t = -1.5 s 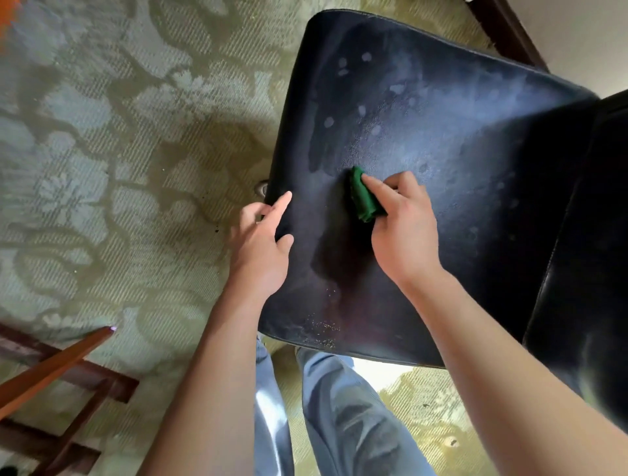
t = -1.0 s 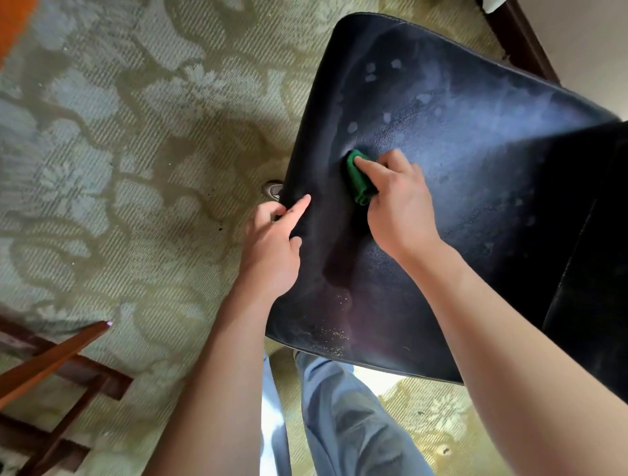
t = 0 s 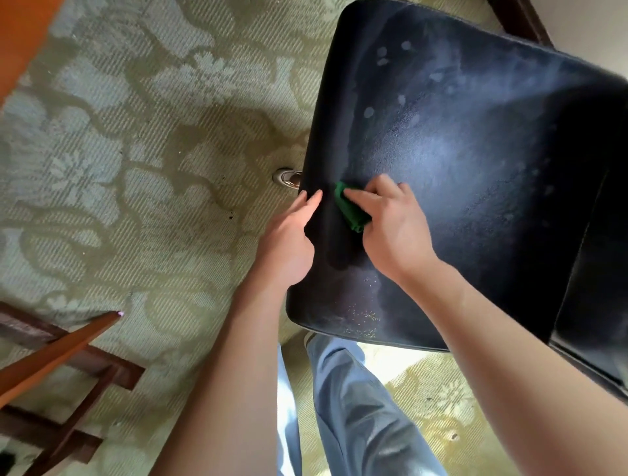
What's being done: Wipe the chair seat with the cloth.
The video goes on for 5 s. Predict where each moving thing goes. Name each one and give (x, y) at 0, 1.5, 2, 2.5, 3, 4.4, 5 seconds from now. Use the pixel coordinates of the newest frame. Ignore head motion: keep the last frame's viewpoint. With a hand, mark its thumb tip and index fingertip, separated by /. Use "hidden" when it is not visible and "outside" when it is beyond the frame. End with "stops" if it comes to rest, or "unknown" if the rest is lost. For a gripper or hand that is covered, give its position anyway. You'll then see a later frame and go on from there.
green cloth: (350, 207) (410, 339) (359, 335) (358, 353) (333, 319) (342, 338) (460, 307)
black leather swivel chair: (466, 191) (474, 244) (446, 273) (445, 271) (440, 265) (457, 255) (520, 228)
left hand: (290, 235)/(317, 185) (294, 300)/(329, 264) (290, 316)/(328, 276) (287, 305)/(325, 278) (283, 296)/(330, 264) (293, 300)/(335, 266) (358, 234)/(389, 208)
right hand: (379, 206)/(346, 187) (420, 366)/(421, 319) (359, 362)/(372, 321) (359, 378)/(374, 340) (344, 337)/(335, 306) (350, 363)/(345, 320) (467, 324)/(477, 286)

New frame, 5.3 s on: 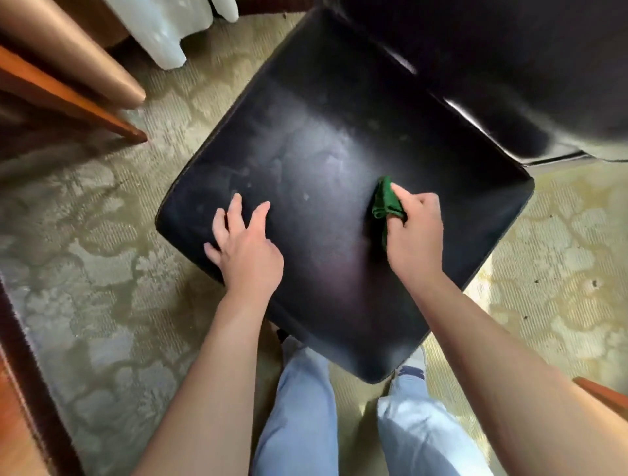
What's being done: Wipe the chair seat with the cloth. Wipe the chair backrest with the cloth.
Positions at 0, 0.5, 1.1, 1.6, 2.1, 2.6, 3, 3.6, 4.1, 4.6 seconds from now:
green cloth: (387, 204) (355, 213) hidden hidden hidden hidden hidden hidden hidden hidden
black leather swivel chair: (373, 172) (385, 158) hidden hidden hidden hidden outside outside outside outside
left hand: (262, 243)/(265, 204) (275, 241)/(266, 204) unknown
right hand: (398, 218)/(392, 183) (365, 212)/(351, 185) unknown

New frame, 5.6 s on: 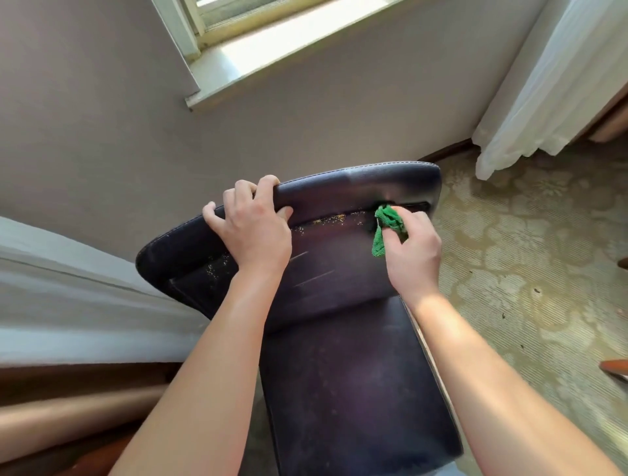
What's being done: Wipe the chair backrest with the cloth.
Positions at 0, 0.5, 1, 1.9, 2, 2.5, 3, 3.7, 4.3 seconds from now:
green cloth: (387, 227) (388, 221) (345, 234) (319, 232) (309, 235) (371, 227) (313, 235) (326, 236) (258, 250)
black leather swivel chair: (329, 309) (328, 309) (329, 308) (317, 312) (316, 312) (322, 309) (320, 310) (323, 312) (315, 313)
left hand: (285, 210)/(272, 185) (285, 210)/(272, 187) (287, 209)/(272, 182) (221, 226)/(212, 206) (220, 227)/(211, 207) (224, 226)/(212, 207) (222, 224)/(215, 206) (170, 254)/(164, 231) (166, 256)/(160, 235)
right hand: (389, 229)/(387, 210) (391, 226)/(395, 207) (348, 241)/(345, 216) (324, 236)/(320, 228) (315, 239)/(310, 228) (372, 231)/(373, 210) (318, 238)/(313, 228) (323, 239)/(331, 217) (262, 266)/(260, 239)

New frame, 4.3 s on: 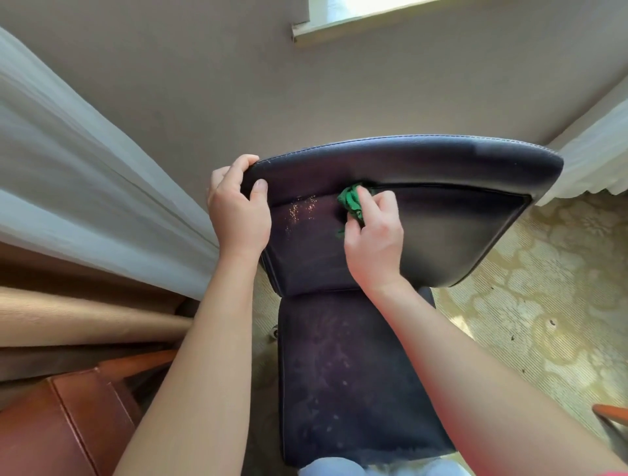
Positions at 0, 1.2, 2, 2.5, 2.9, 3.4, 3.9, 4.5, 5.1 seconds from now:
green cloth: (352, 202) (307, 208) (308, 216) (271, 230) (346, 220) (472, 211) (470, 204) (406, 203) (436, 198)
black leather swivel chair: (358, 285) (341, 282) (334, 285) (340, 278) (358, 279) (389, 272) (391, 266) (388, 272) (381, 272)
left hand: (261, 183)/(260, 159) (243, 189)/(243, 164) (244, 192)/(242, 165) (245, 190)/(242, 165) (258, 188)/(248, 162) (353, 179)/(333, 142) (354, 169)/(335, 140) (342, 172)/(318, 145) (343, 174)/(321, 146)
right hand: (354, 219)/(356, 191) (314, 222)/(311, 197) (314, 230)/(311, 198) (282, 243)/(267, 218) (354, 230)/(350, 200) (469, 218)/(481, 192) (472, 208)/(474, 188) (411, 212)/(405, 190) (437, 204)/(436, 194)

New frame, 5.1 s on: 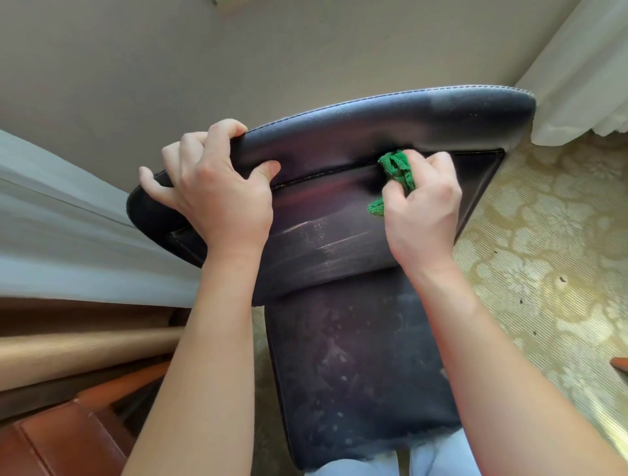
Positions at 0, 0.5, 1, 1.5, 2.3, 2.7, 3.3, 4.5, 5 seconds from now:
green cloth: (394, 175) (302, 196) (353, 193) (277, 199) (299, 192) (254, 207) (290, 197) (209, 226) (211, 163)
black leather swivel chair: (339, 273) (332, 274) (316, 282) (306, 278) (288, 279) (293, 276) (289, 283) (279, 286) (276, 288)
left hand: (275, 162)/(241, 132) (269, 163)/(236, 133) (233, 185)/(190, 153) (231, 178)/(191, 151) (213, 189)/(173, 163) (214, 187)/(174, 161) (191, 201)/(158, 166) (162, 206)/(146, 172) (136, 211)/(141, 190)
right hand: (396, 183)/(395, 170) (306, 208)/(300, 184) (354, 201)/(353, 171) (282, 210)/(281, 198) (301, 200)/(303, 187) (259, 216)/(254, 198) (291, 204)/(292, 191) (209, 237)/(211, 220) (218, 179)/(210, 136)

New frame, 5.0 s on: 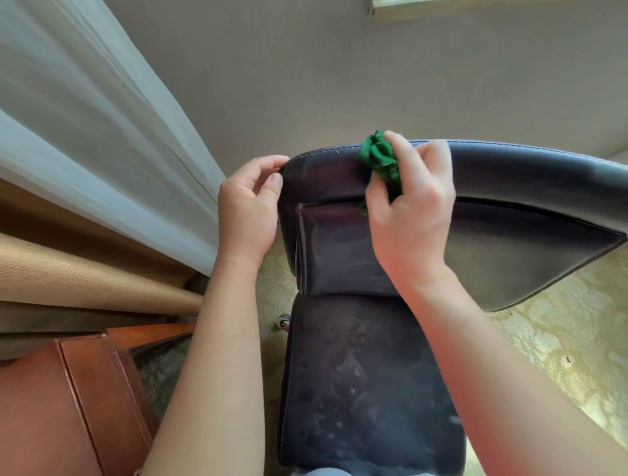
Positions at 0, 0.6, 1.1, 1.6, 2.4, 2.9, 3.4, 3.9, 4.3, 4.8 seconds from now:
green cloth: (380, 160) (288, 205) (404, 247) (489, 262) (339, 255) (426, 262) (357, 246) (334, 234) (318, 266) (388, 287)
black leather swivel chair: (383, 290) (385, 289) (412, 298) (411, 302) (386, 295) (376, 298) (382, 292) (385, 297) (377, 294) (398, 301)
left hand: (273, 179)/(287, 163) (261, 198)/(270, 173) (305, 227)/(281, 205) (310, 239)/(295, 222) (291, 241)/(298, 232) (291, 243)/(293, 236) (293, 238)/(294, 232) (291, 241)/(302, 231) (290, 240)/(300, 230) (318, 258)/(303, 241)
right hand: (382, 176)/(389, 136) (301, 214)/(286, 187) (401, 256)/(407, 226) (480, 274)/(506, 251) (344, 270)/(345, 240) (415, 274)/(434, 248) (362, 261)/(369, 226) (343, 248)/(334, 215) (322, 279)/(311, 250) (390, 299)/(394, 271)

